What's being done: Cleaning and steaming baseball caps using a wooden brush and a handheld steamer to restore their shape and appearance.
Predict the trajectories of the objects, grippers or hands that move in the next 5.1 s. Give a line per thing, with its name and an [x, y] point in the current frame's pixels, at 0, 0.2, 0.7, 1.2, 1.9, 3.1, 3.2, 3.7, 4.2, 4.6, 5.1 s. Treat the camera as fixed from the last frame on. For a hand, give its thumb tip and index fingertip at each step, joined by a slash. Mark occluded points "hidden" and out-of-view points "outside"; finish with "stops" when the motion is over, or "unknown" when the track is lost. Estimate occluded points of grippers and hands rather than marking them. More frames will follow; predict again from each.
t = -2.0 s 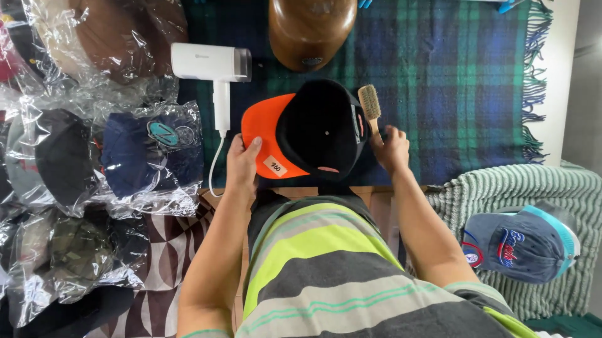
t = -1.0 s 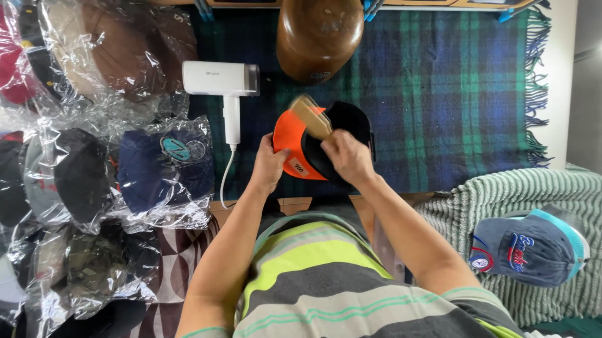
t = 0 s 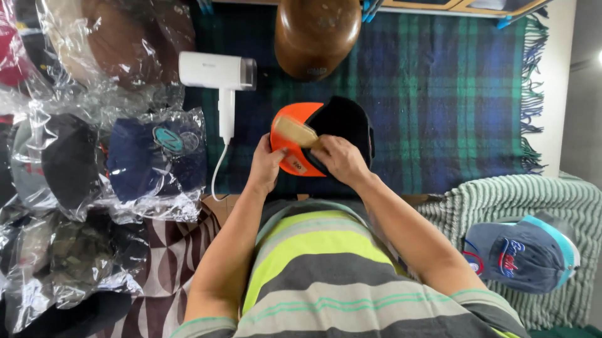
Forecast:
wooden brush: [299, 134] [313, 107] [288, 146] [314, 103] [290, 141] [286, 146] [297, 124] [285, 145] [318, 100] [308, 124] [295, 155]
left hand: [289, 152]/[281, 134] [291, 154]/[286, 135] [290, 156]/[284, 135] [295, 153]/[285, 136] [294, 153]/[286, 139] [291, 153]/[286, 143] [294, 153]/[287, 141] [287, 155]/[284, 144] [287, 151]/[281, 137] [280, 148]/[272, 118] [276, 115]/[281, 110]
right hand: [310, 152]/[319, 142] [320, 130]/[330, 128] [310, 157]/[318, 156] [320, 127]/[334, 130] [303, 153]/[317, 152] [305, 156]/[316, 154] [309, 139]/[321, 141] [305, 153]/[316, 156] [326, 125]/[337, 128] [322, 144]/[331, 137] [319, 162]/[321, 154]

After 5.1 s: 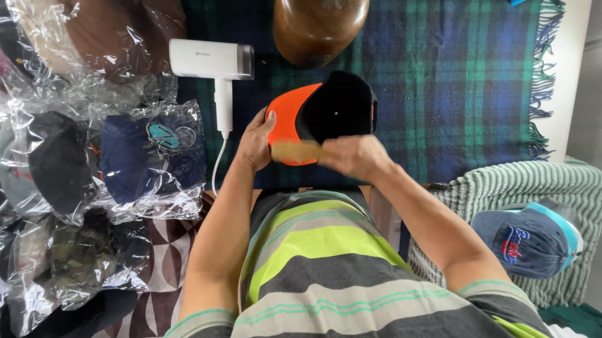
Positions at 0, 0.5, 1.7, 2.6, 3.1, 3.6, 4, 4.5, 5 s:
black cap with orange brim: [323, 116] [321, 115] [323, 118] [322, 115] [319, 116] [305, 128] [324, 119] [319, 114] [307, 133]
wooden brush: [298, 151] [297, 172] [310, 154] [309, 132] [315, 143] [334, 139] [308, 122] [308, 134] [337, 126]
left hand: [277, 110]/[282, 103] [278, 110]/[280, 102] [280, 101]/[283, 94] [280, 107]/[283, 100] [272, 107]/[274, 99] [272, 149]/[276, 124] [280, 145]/[279, 136] [274, 148]/[275, 138] [269, 153]/[271, 145]
right hand: [323, 159]/[325, 149] [317, 176]/[319, 167] [334, 161]/[336, 151] [328, 148]/[330, 132] [332, 159]/[338, 151] [351, 158]/[347, 151] [323, 151]/[320, 137] [322, 156]/[323, 151] [347, 143]/[349, 135]

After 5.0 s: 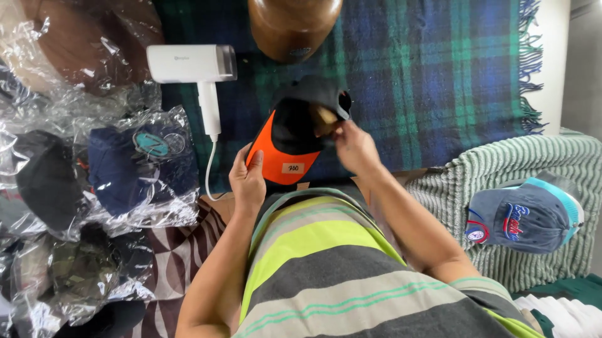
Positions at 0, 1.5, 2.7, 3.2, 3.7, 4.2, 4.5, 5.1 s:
black cap with orange brim: [295, 130] [299, 125] [296, 105] [279, 93] [291, 88] [288, 90] [302, 88] [292, 91]
wooden brush: [326, 119] [310, 130] [340, 33] [308, 102] [287, 128] [308, 133] [295, 131] [304, 106]
left hand: [258, 153]/[260, 145] [263, 149]/[262, 140] [276, 127]/[271, 115] [240, 117]/[238, 100] [252, 114]/[244, 98] [251, 111]/[243, 95] [259, 109]/[250, 94] [258, 115]/[254, 102]
right hand: [338, 135]/[339, 128] [320, 148]/[322, 142] [324, 74]/[336, 72] [325, 138]/[326, 116] [306, 152]/[301, 140] [321, 152]/[321, 141] [310, 160]/[307, 148] [316, 138]/[319, 123]

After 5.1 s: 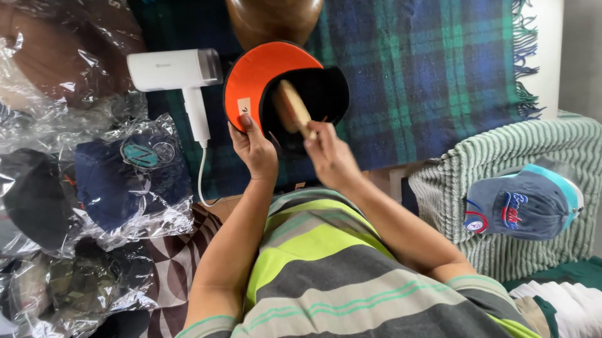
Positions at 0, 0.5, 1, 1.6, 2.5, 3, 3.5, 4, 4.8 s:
black cap with orange brim: [280, 94] [290, 93] [280, 93] [293, 117] [298, 110] [300, 105] [300, 98] [300, 107] [302, 111]
wooden brush: [293, 109] [290, 133] [328, 115] [294, 147] [302, 119] [307, 159] [318, 123] [299, 167] [303, 125]
left hand: [248, 120]/[242, 108] [251, 118]/[253, 108] [240, 105]/[233, 92] [277, 71]/[276, 85] [278, 73]/[275, 83] [280, 71]/[277, 66] [275, 71]/[274, 57] [282, 76]/[279, 65] [285, 83]/[283, 70]
right hand: [308, 141]/[310, 125] [302, 158]/[303, 149] [340, 143]/[340, 127] [321, 157]/[315, 156] [329, 136]/[318, 119] [332, 166]/[305, 158] [339, 148]/[339, 140] [320, 180]/[320, 174] [324, 137]/[319, 132]

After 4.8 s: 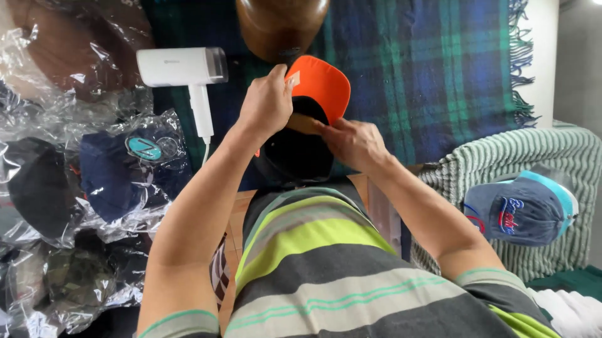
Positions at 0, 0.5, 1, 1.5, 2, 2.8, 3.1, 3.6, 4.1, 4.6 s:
black cap with orange brim: [305, 111] [302, 95] [285, 110] [277, 107] [288, 136] [283, 136] [282, 139] [279, 120] [283, 116] [281, 123]
wooden brush: [305, 124] [320, 141] [352, 87] [306, 125] [296, 134] [314, 110] [310, 116] [297, 117] [297, 137] [309, 121]
left hand: [289, 83]/[287, 71] [269, 70]/[270, 60] [264, 148]/[243, 143] [244, 118]/[241, 119] [254, 159]/[256, 155] [250, 162]/[251, 154] [252, 159]/[256, 155] [245, 154]/[248, 156] [247, 149]/[246, 143] [245, 154]/[248, 154]
right hand: [325, 136]/[320, 131] [339, 161]/[338, 152] [337, 124]/[358, 126] [321, 151]/[339, 155] [310, 155]/[308, 149] [324, 136]/[328, 128] [323, 142]/[323, 130] [319, 145]/[316, 138] [317, 155]/[312, 149] [329, 141]/[325, 132]

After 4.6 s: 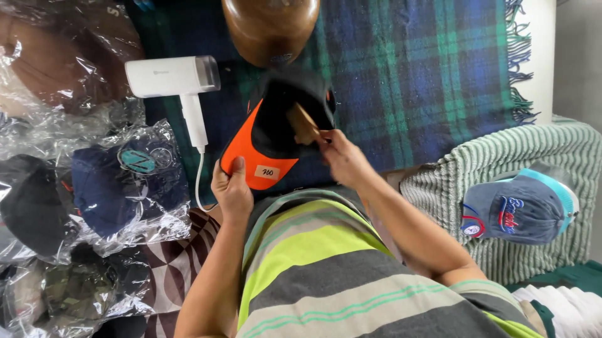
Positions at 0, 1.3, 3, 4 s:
wooden brush: [305, 125] [306, 133] [313, 129] [329, 43]
left hand: [240, 161]/[242, 161] [243, 147]/[238, 142] [236, 150]/[232, 143] [252, 74]/[254, 80]
right hand: [325, 145]/[321, 136] [320, 148]/[321, 140] [327, 151]/[322, 140] [345, 90]/[342, 83]

